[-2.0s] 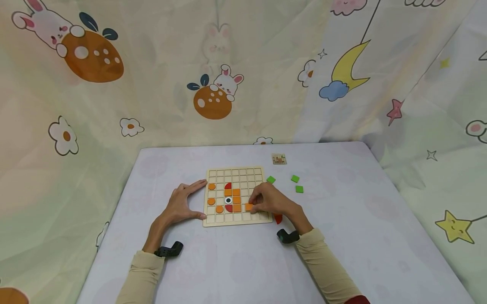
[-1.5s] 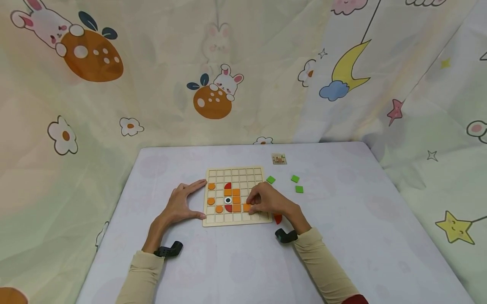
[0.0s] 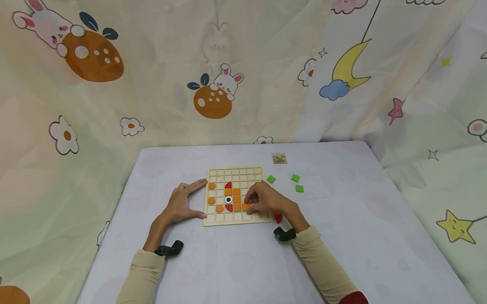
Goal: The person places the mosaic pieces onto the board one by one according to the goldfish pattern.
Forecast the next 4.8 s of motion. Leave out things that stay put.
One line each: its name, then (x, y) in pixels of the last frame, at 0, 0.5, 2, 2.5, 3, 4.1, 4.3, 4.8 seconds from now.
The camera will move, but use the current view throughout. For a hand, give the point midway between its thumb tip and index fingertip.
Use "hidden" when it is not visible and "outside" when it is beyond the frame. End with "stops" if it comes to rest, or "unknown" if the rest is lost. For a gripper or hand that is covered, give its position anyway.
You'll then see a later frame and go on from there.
orange square tile: hidden hidden (276, 200) (275, 199) (273, 197) (266, 196) (264, 196) (261, 196)
right hand: (247, 209) (258, 206) (278, 201) (280, 202) (277, 199) (270, 198) (269, 198) (264, 198)

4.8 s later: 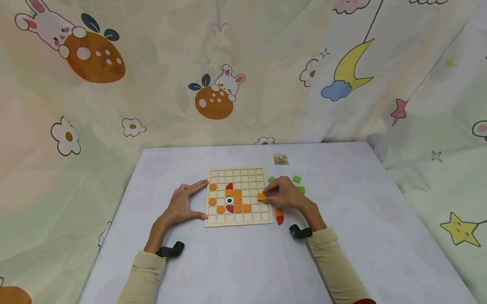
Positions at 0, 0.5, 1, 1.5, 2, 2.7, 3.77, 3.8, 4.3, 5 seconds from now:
orange square tile: (262, 197) (258, 198) (254, 197) (252, 199) (250, 199) stops
right hand: (265, 199) (261, 200) (258, 200) (256, 200) (254, 201) (251, 201) stops

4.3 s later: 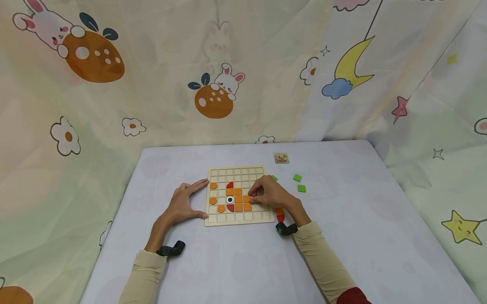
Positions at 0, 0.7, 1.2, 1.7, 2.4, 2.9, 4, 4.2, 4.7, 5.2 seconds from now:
orange square tile: (279, 211) (279, 211) (279, 211) (279, 211) (279, 211) (278, 209) (278, 205) (277, 203) (271, 198) (268, 195)
right hand: (251, 200) (251, 201) (265, 201) (279, 203) (284, 211) (283, 210) (282, 207) (281, 205) (275, 200) (271, 196)

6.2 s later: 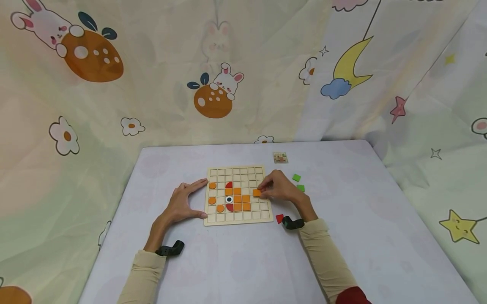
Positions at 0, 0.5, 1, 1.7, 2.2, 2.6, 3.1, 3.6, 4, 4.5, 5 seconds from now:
orange square tile: (257, 193) (254, 192) (251, 191) (247, 191) stops
right hand: (260, 195) (257, 193) (254, 192) (250, 191) (250, 191) (249, 191) (250, 191) (264, 196) (273, 205) (280, 211) (283, 218)

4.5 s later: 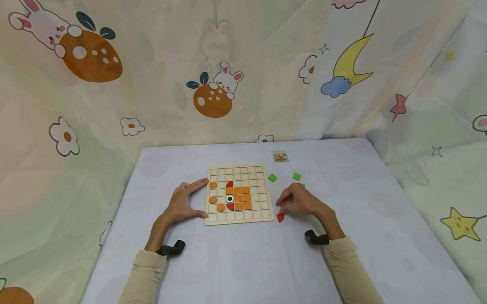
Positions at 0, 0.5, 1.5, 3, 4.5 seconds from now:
red quarter-circle tile: (281, 217) (281, 217) (280, 217) (276, 211) (267, 205)
right hand: (281, 210) (284, 217) (283, 220) (279, 213) (269, 207)

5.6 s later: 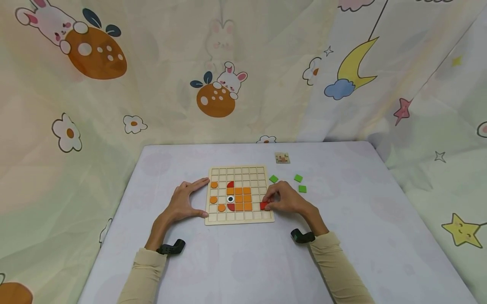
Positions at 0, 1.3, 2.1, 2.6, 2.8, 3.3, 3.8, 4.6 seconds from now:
right hand: (265, 208) (259, 208) (267, 202) (287, 196) (293, 194) (303, 192) stops

